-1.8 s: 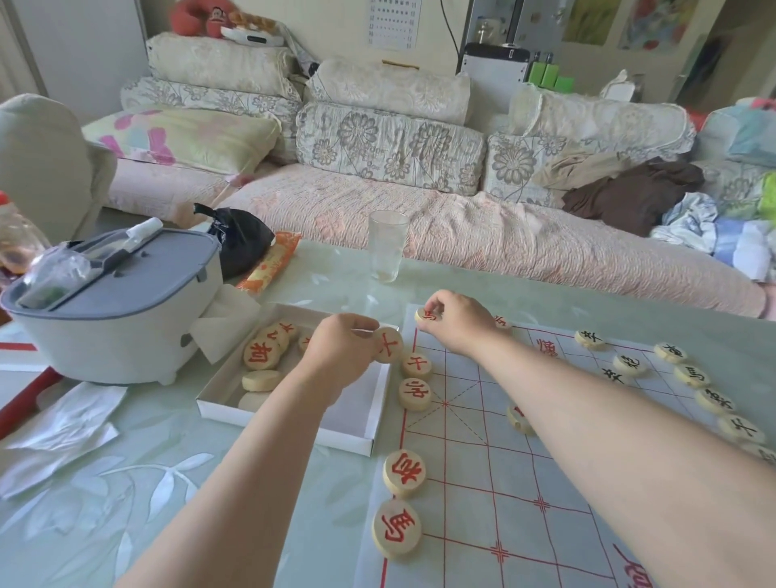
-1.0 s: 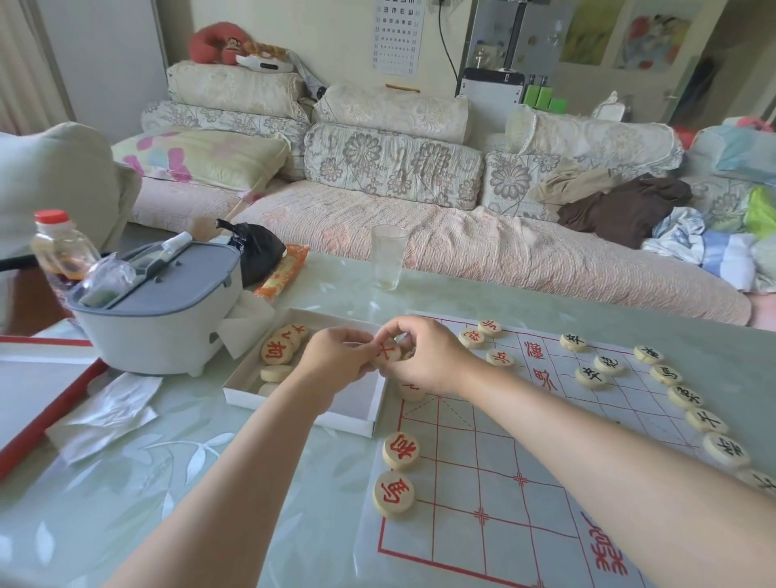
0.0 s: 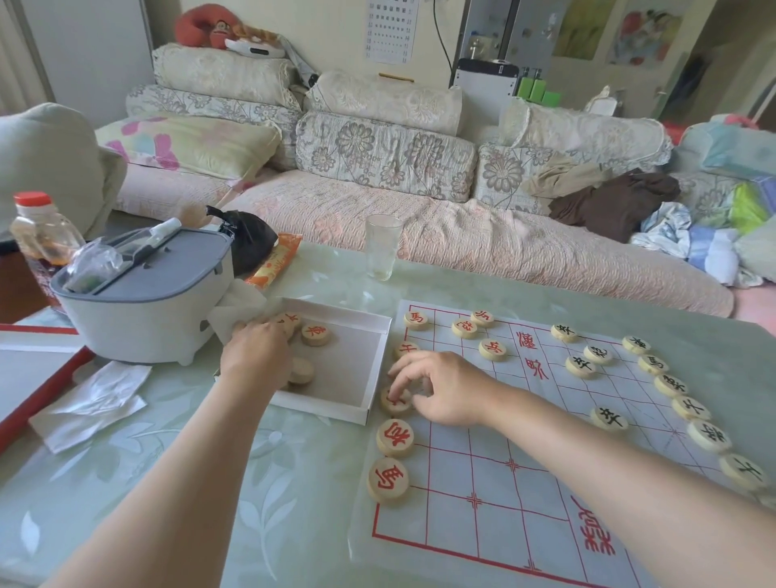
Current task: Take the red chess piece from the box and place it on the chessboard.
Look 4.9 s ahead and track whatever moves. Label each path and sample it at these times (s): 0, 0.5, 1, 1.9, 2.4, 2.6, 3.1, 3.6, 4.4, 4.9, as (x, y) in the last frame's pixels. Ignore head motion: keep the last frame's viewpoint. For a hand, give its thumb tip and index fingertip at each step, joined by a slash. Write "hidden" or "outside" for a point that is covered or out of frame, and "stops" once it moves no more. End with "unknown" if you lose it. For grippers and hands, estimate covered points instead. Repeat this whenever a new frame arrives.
red elephant chess piece: (274, 347) (275, 352) (316, 327) (406, 332) stops
red chariot chess piece: (315, 332) (315, 332) hidden hidden (340, 321) (338, 318) (416, 294) (414, 302) stops
red cannon chess piece: hidden hidden hidden hidden hidden hidden hidden (343, 325) (336, 325) (454, 318)
left hand: (266, 346)/(274, 337) (273, 351)/(279, 328) (311, 317)/(300, 313) (321, 329)/(322, 324) (343, 311)/(331, 304) (349, 308)/(328, 303) (327, 350)/(324, 345) (329, 302)/(338, 318) (325, 305)/(331, 319) (299, 383)/(298, 372)
right hand: (411, 395)/(391, 401) (349, 346)/(328, 344) (305, 343)/(305, 318) (398, 328)/(412, 331) (357, 335)/(352, 310) (333, 337)/(333, 308) (407, 299)/(419, 292) (404, 297)/(416, 300) (322, 334)/(333, 314) (441, 318)/(452, 314)

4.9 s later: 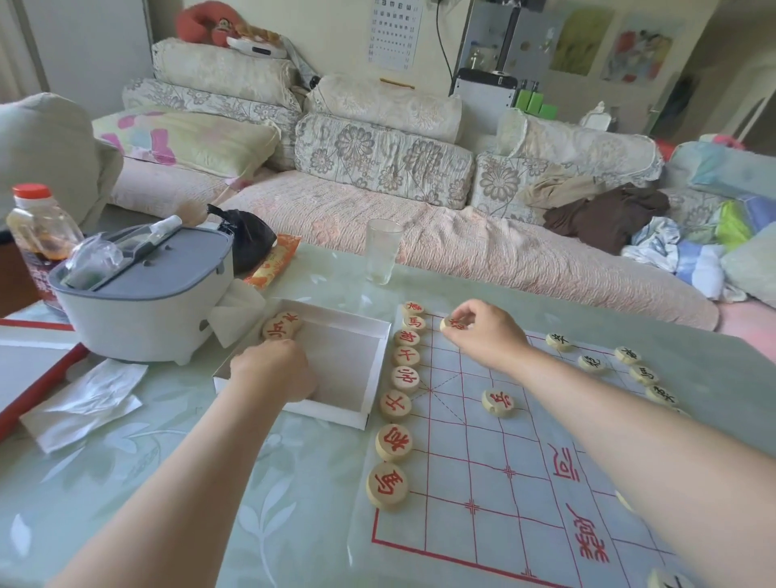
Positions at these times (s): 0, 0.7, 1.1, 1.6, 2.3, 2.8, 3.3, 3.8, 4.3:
red cannon chess piece: (453, 325) (474, 482) (478, 501) stops
red soldier chess piece: hidden (413, 380) (447, 405) (456, 404) (519, 467) (519, 474) stops
red soldier chess piece: (278, 330) (278, 330) (278, 330) (278, 330) (321, 344) (355, 356) (486, 412) (482, 401) (510, 447)
left hand: (299, 386)/(296, 374) (408, 358)/(428, 363) (441, 377)/(455, 396) (380, 342)/(385, 347) (291, 340)/(302, 321) (359, 373)/(365, 327) (485, 441)/(496, 376) (462, 394)/(456, 344) (297, 326)/(295, 315)
right hand: (441, 324)/(452, 320) (474, 510)/(475, 478) (472, 465)/(478, 452) (447, 421)/(462, 399) (510, 479)/(511, 460) (490, 435)/(484, 427) (488, 413)/(494, 399) (466, 417)/(480, 394) (506, 474)/(505, 447)

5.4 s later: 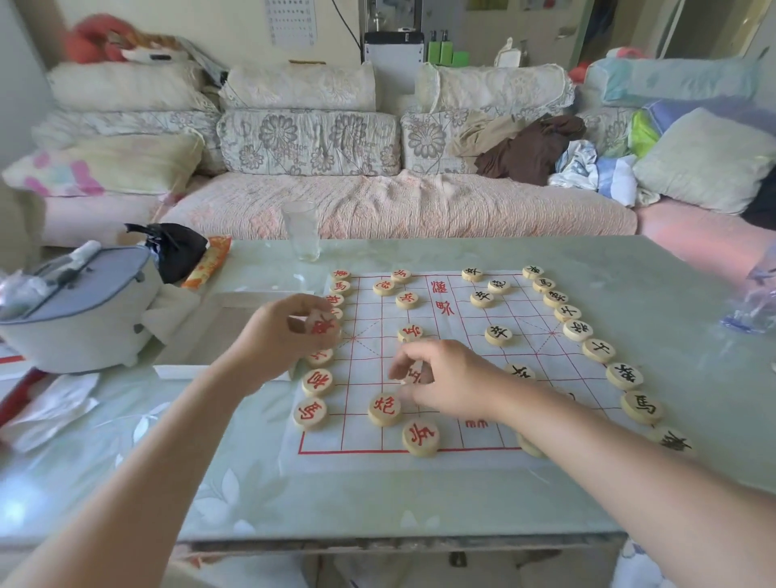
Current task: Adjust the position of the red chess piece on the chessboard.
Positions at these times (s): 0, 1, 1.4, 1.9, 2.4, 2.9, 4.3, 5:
red chariot chess piece: (323, 327) (329, 415) (300, 444) stops
left hand: (335, 343)/(333, 313) (252, 387)/(251, 353) (277, 398)/(287, 379) (297, 456)/(290, 431) (376, 429)/(383, 418) (415, 455)/(415, 424) (402, 381)/(409, 364) (416, 383)/(416, 361)
right hand: (393, 392)/(390, 379) (325, 434)/(330, 406) (284, 469)/(305, 435) (306, 461)/(309, 434) (429, 410)/(408, 397) (421, 458)/(408, 415) (408, 384)/(407, 338) (414, 384)/(405, 345)

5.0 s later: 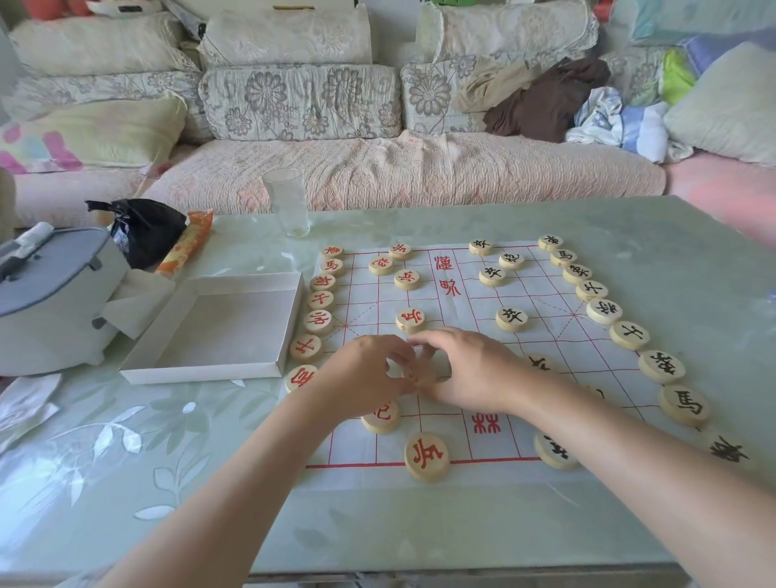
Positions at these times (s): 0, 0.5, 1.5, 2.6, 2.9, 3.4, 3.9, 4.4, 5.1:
left hand: (415, 382)/(416, 354) (380, 386)/(378, 358) (349, 410)/(347, 371) (270, 487)/(267, 437) (272, 483)/(268, 438) (263, 414)/(279, 405) (266, 411)/(276, 393) (270, 385)/(287, 364) (270, 384)/(286, 365)
right hand: (413, 384)/(403, 337) (406, 387)/(379, 344) (361, 409)/(345, 356) (275, 478)/(274, 440) (276, 477)/(276, 443) (300, 416)/(290, 401) (287, 415)/(290, 396) (297, 382)/(298, 361) (291, 379)/(301, 372)

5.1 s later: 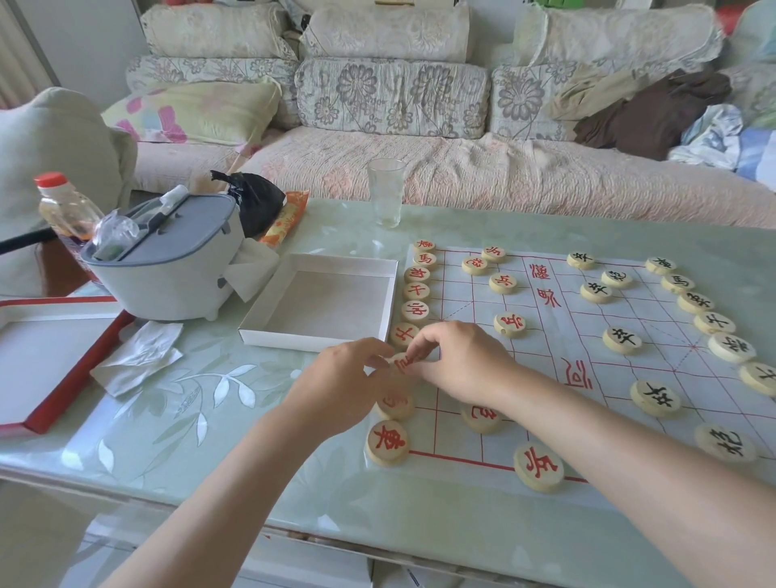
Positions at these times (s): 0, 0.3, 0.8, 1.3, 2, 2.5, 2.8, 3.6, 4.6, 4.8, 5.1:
shallow white cardboard box: (323, 303) (323, 303) (304, 294) stops
left hand: (381, 365)/(396, 350) (338, 345)/(364, 324) (366, 340)/(383, 331) (400, 368)/(398, 363) (388, 334)/(403, 330) (384, 339)/(399, 332) (386, 341)/(403, 333) (394, 447)/(396, 399) (386, 316)/(395, 314) (405, 296)/(415, 294) (405, 300)/(414, 295)
right hand: (401, 364)/(409, 358) (404, 364)/(411, 360) (406, 364)/(411, 355) (397, 370)/(404, 359) (426, 337)/(399, 317) (410, 340)/(394, 322) (405, 341)/(395, 328) (417, 355)/(409, 349) (435, 313)/(427, 299) (432, 313)/(421, 296) (427, 317)/(412, 302)

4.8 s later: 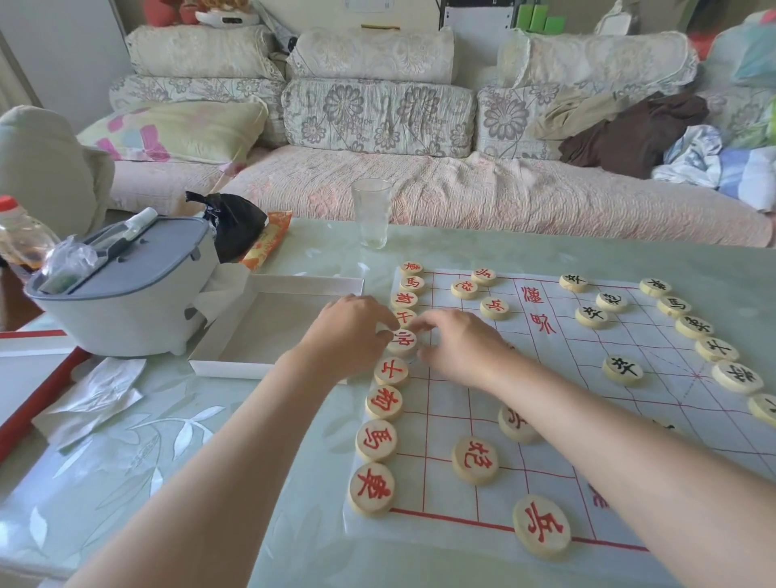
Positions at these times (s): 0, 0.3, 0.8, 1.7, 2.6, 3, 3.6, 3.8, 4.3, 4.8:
left hand: (390, 326)/(401, 324) (391, 329)/(401, 324) (383, 307)/(394, 299) (385, 309)/(401, 302) (383, 308)/(397, 297) (395, 314)/(395, 310) (391, 292)/(403, 280) (398, 293)/(403, 286) (391, 275)/(401, 269) (385, 273)/(403, 271)
right hand: (420, 344)/(408, 325) (414, 348)/(398, 331) (427, 319)/(414, 299) (409, 323)/(405, 307) (409, 318)/(404, 310) (404, 324)/(400, 315) (413, 295)/(401, 287) (413, 292)/(401, 289) (433, 281)/(410, 269) (418, 282)/(407, 275)

